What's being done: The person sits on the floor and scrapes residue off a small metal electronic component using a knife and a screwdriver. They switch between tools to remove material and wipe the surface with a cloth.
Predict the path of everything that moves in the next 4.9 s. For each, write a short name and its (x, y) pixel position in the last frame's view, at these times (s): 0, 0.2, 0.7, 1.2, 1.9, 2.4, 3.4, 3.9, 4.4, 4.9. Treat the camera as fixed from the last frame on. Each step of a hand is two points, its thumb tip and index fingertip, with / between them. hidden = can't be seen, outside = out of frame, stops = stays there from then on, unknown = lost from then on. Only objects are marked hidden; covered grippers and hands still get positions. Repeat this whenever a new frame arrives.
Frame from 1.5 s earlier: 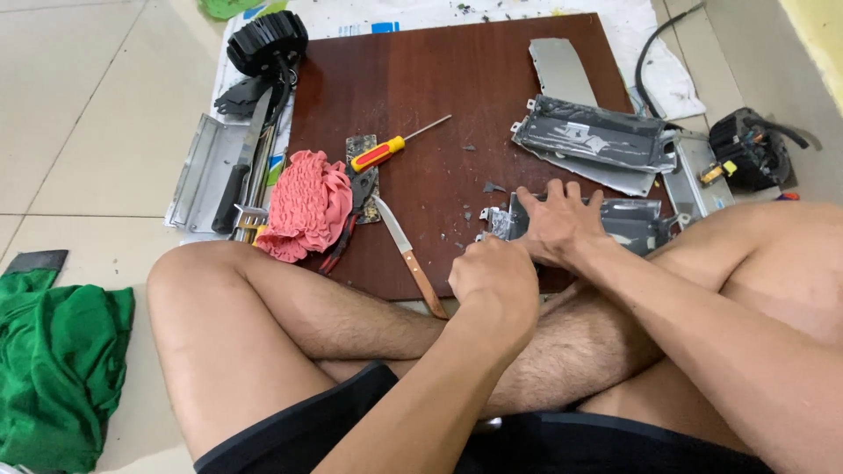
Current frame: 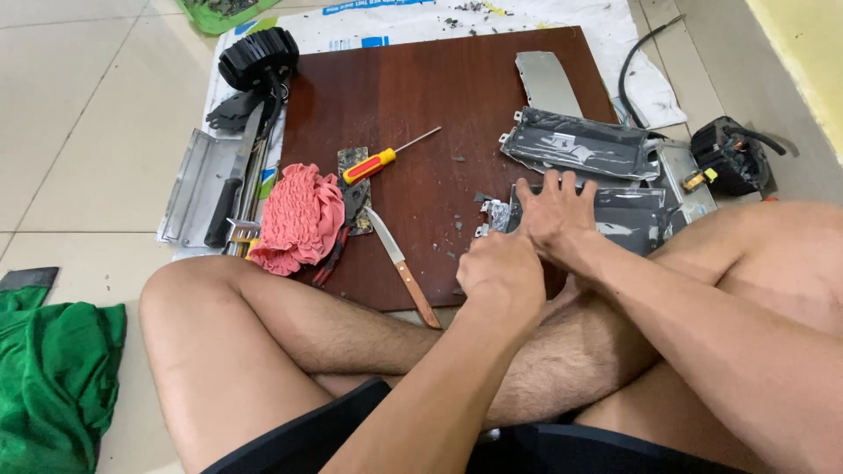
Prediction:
gray metal component casing: (580, 219) (578, 222) (574, 226) (562, 229) stops
left hand: (504, 265)/(505, 262) (492, 255)/(500, 257) (494, 277)/(492, 270) (496, 271)/(497, 278) (483, 300)/(477, 275) (505, 318)/(475, 284) (531, 317)/(470, 291) (524, 319)/(473, 292) (499, 323)/(478, 281) (500, 309)/(479, 278)
right hand: (531, 212)/(520, 182) (529, 209)/(518, 187) (498, 237)/(522, 190) (496, 249)/(504, 197) (489, 249)/(503, 205) stops

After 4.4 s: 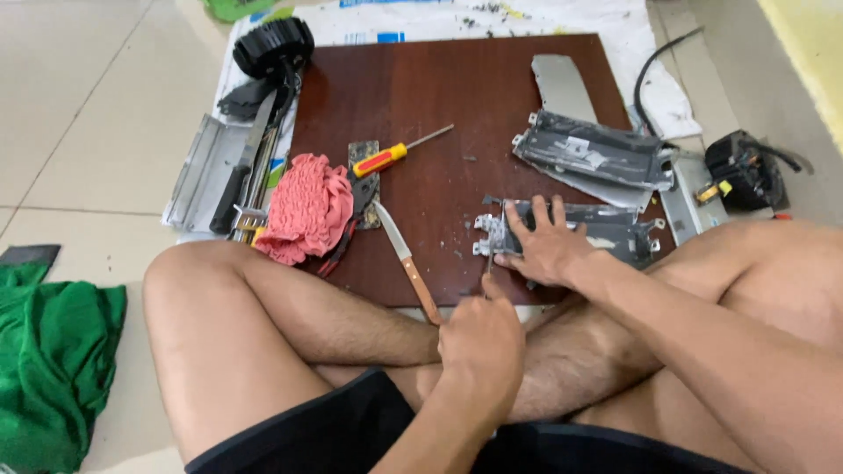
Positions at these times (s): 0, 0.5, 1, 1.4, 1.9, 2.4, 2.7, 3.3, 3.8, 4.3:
gray metal component casing: (569, 233) (568, 238) (570, 238) (566, 235) (567, 234) (565, 228) (567, 232) (509, 220) (502, 239) (500, 238)
thin dark-shafted screwdriver: (489, 273) (489, 270) (492, 267) (490, 270) (490, 266) (459, 278) (456, 264) (468, 247) (470, 249) hidden
left hand: (503, 324)/(483, 281) (504, 310)/(484, 279) (507, 310)/(484, 277) (500, 310)/(486, 283) (493, 305)/(484, 289) (450, 295)/(456, 291) (450, 289)/(458, 283) (473, 274)/(476, 256) (481, 286)/(478, 279) (495, 250)/(484, 247)
right hand: (499, 254)/(512, 208) (496, 256)/(510, 213) (500, 254)/(515, 211) (497, 255)/(509, 211) (498, 255)/(509, 211) (502, 267)/(519, 197) (543, 222)/(547, 203) (513, 214)/(532, 205) (493, 240)/(532, 226) (498, 241)/(530, 226)

